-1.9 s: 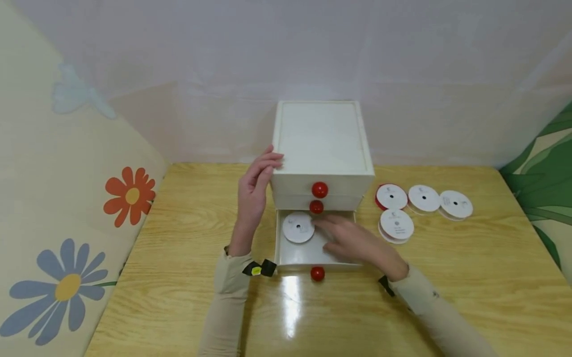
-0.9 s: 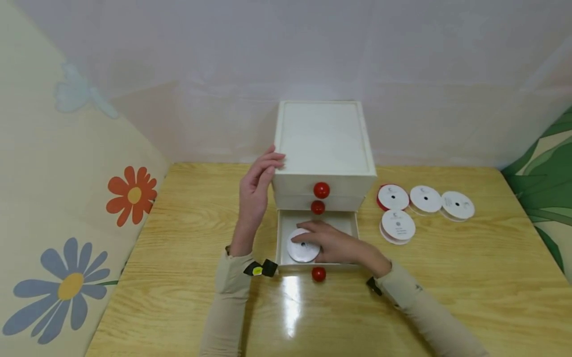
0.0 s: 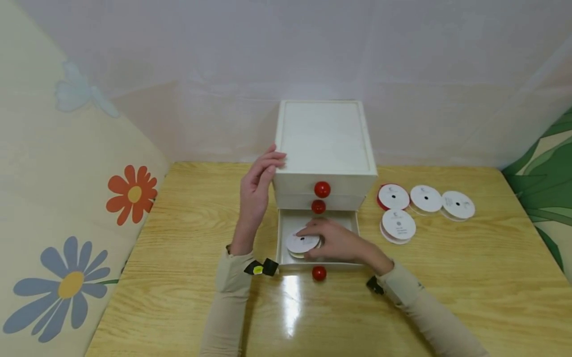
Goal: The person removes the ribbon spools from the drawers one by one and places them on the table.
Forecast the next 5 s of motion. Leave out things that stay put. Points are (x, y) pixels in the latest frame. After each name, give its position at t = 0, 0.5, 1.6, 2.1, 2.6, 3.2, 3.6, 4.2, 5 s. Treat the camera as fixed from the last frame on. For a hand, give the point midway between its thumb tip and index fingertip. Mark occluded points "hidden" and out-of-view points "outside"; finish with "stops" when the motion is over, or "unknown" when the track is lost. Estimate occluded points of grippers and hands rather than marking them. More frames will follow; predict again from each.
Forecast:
white ribbon spool: (303, 241) (310, 238) (372, 223) (390, 218) (414, 209) (437, 209) (438, 217) (438, 224) (434, 227)
right hand: (290, 247) (299, 245) (366, 234) (381, 227) (403, 220) (423, 216) (425, 223) (425, 229) (420, 235)

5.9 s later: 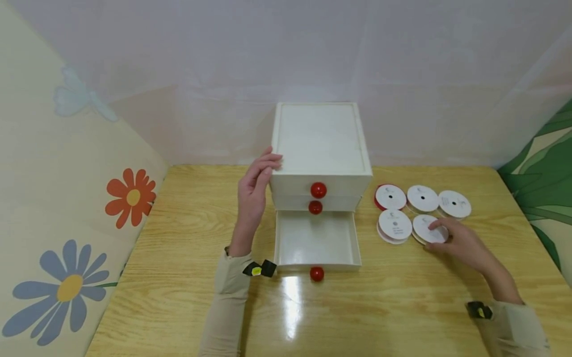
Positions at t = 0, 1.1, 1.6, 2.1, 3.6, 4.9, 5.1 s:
right hand: (416, 238) (415, 227) (405, 221) (377, 229) (311, 282) (304, 277) (304, 274)

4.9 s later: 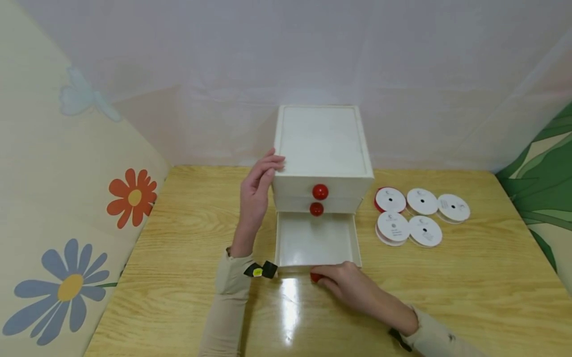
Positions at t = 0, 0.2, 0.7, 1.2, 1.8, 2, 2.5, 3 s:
white drawer with red knob: (317, 243) (318, 242) (317, 233) (315, 226) (315, 220) stops
right hand: (305, 278) (305, 276) (305, 261) (303, 244) (301, 229) stops

